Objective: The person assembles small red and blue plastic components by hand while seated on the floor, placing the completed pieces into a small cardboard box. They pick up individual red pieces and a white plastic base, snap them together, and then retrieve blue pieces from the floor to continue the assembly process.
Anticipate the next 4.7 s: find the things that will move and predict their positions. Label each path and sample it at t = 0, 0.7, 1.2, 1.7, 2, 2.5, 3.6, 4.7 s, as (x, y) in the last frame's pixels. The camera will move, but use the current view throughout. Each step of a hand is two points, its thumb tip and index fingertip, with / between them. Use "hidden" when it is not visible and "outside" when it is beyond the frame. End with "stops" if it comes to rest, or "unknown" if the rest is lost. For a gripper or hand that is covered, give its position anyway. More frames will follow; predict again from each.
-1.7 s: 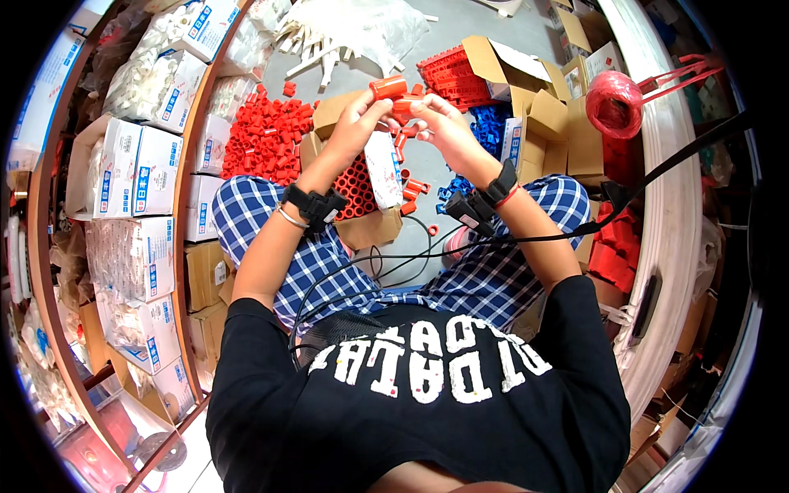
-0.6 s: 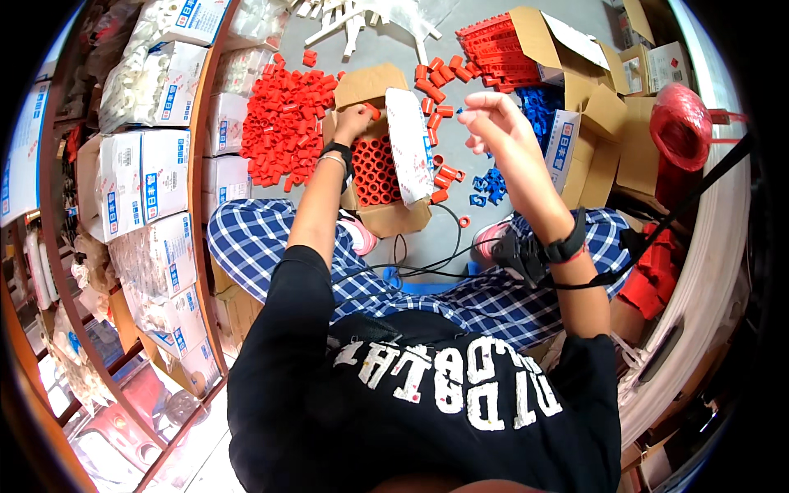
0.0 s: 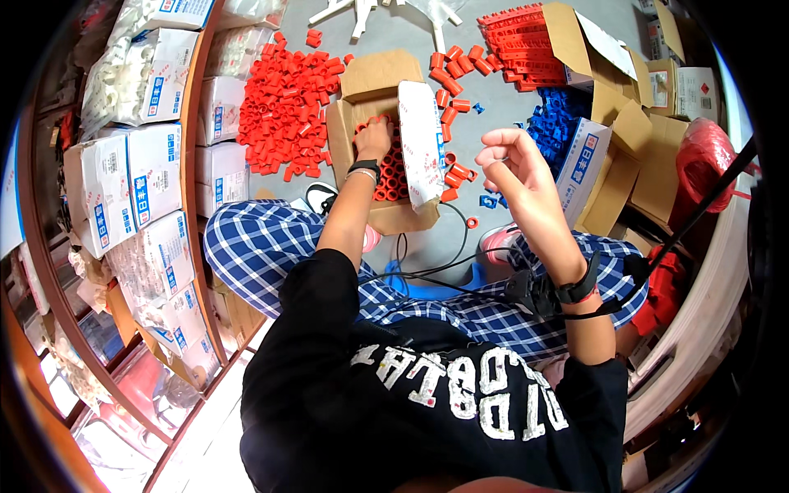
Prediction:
left hand: (390, 126)/(383, 123) (382, 136)/(381, 123) (386, 134)/(376, 123) (384, 130)/(375, 123) (386, 126)/(375, 125) (381, 124)/(374, 124) (447, 183)/(453, 158) (445, 179)/(452, 163)
right hand: (487, 161)/(483, 143) (487, 161)/(486, 146) (511, 168)/(510, 154) (510, 167)/(508, 154) (511, 168)/(511, 159) (519, 166)/(515, 160) (592, 195)/(585, 192) (617, 206)/(608, 204)

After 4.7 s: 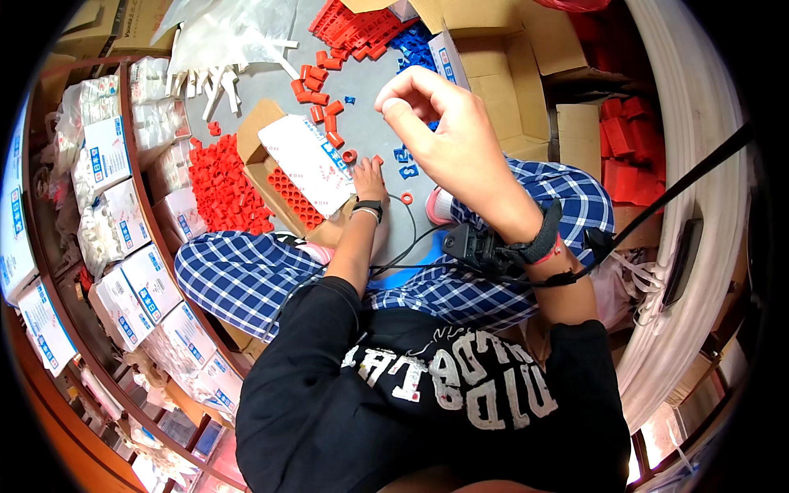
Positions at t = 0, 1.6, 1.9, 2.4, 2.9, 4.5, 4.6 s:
handful of red plastic pipe couplings: (375, 161) (224, 225) (210, 264) (198, 249) (199, 231) (225, 242) (225, 242)
left hand: (382, 173)/(377, 156) (291, 190)/(265, 127) (256, 206)/(227, 151) (234, 182)/(256, 173) (232, 180)/(252, 175) (247, 177)/(288, 170) (246, 177)/(286, 170)
right hand: (387, 104)/(387, 109) (284, 161)/(271, 145) (264, 186)/(259, 180) (259, 186)/(263, 171) (253, 178)/(249, 156) (251, 218)/(284, 191) (250, 217)/(284, 190)

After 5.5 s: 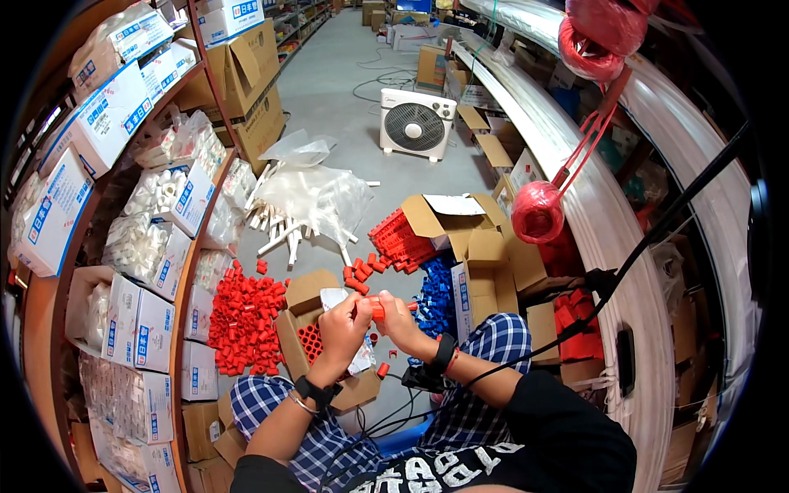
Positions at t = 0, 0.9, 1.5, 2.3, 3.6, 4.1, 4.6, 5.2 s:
handful of red plastic pipe couplings: (375, 309) (368, 311) (363, 305) stops
left hand: (366, 298)/(362, 309) (356, 295)/(362, 306) (344, 287)/(354, 303) (344, 284)/(350, 309) (347, 285)/(349, 297) stops
right hand: (382, 291)/(374, 319) (376, 302)/(382, 314) (362, 313)/(374, 306) (361, 317)/(372, 305) (363, 307)/(363, 305) (357, 317)/(366, 305) (356, 318)/(363, 293) (360, 310)/(368, 305)

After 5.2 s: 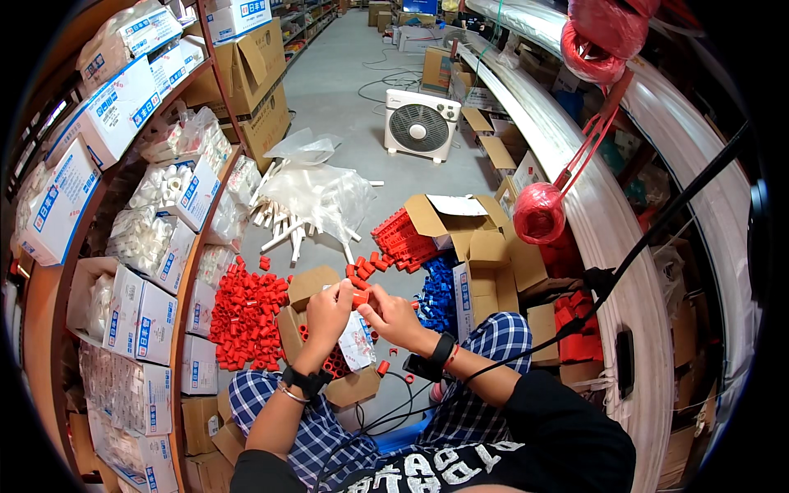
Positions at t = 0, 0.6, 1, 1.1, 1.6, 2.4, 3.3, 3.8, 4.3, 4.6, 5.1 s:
left hand: (347, 280)/(350, 292) (351, 283)/(349, 298) (346, 281)/(351, 293) (345, 281)/(351, 294) (350, 287)/(354, 301) (366, 301)/(355, 309) (345, 281)/(346, 286) (360, 296)/(349, 283) (353, 286)/(352, 284) (359, 292)/(349, 297) (347, 291)/(346, 309)
right hand: (361, 305)/(369, 300) (365, 303)/(366, 305) (359, 310)/(369, 286) (360, 310)/(368, 289) (362, 309)/(370, 304) (377, 294)/(371, 322) (362, 301)/(358, 288) (354, 319)/(354, 303) (362, 298)/(358, 309) (370, 291)/(363, 316) (364, 301)/(359, 323)

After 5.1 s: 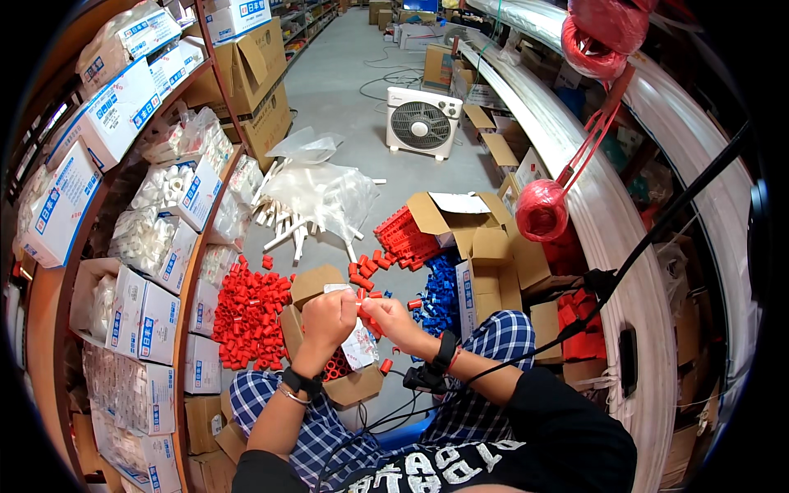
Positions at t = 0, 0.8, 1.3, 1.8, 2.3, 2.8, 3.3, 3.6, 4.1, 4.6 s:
left hand: (349, 290)/(348, 308) (342, 290)/(343, 306) (342, 286)/(342, 309) (344, 289)/(343, 311) (339, 287)/(338, 308) (341, 292)/(341, 311) (346, 290)/(345, 301) (354, 286)/(344, 289) (363, 290)/(360, 289) (363, 291)/(355, 290)
right hand: (366, 299)/(361, 322) (356, 317)/(361, 304) (356, 319)/(364, 303) (361, 304)/(366, 328) (354, 316)/(360, 306) (359, 309)/(363, 326) (363, 302)/(363, 323) (367, 295)/(360, 311) (368, 293)/(363, 309) (375, 287)/(363, 296)

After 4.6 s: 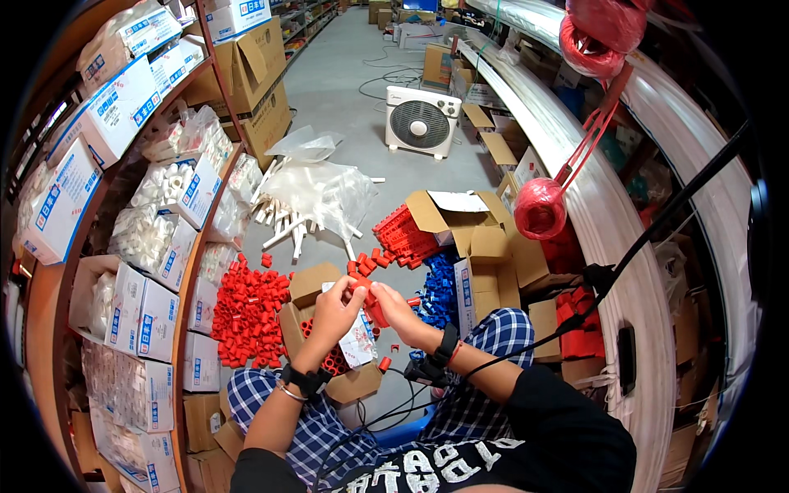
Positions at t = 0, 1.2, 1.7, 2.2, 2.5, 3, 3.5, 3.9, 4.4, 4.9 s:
handful of red plastic pipe couplings: (370, 306) (369, 296) (364, 291) (357, 293) (325, 291) (313, 341) (366, 330) (352, 327) (337, 323) (324, 320)
left hand: (362, 287)/(355, 287) (360, 292)/(358, 290) (355, 287)/(354, 285) (348, 288)/(355, 281) (324, 291)/(325, 290) (320, 342)/(317, 345) (365, 330)/(363, 326) (333, 308)/(332, 311) (333, 322)/(329, 325) (339, 324)/(333, 322)
right hand: (374, 284)/(363, 293) (388, 287)/(391, 279) (378, 289)/(386, 282) (370, 292)/(382, 278) (402, 260)/(407, 252) (408, 260)/(406, 258) (410, 263)/(409, 262) (409, 272)/(409, 269) (403, 273)/(404, 270) (400, 275)/(401, 273)

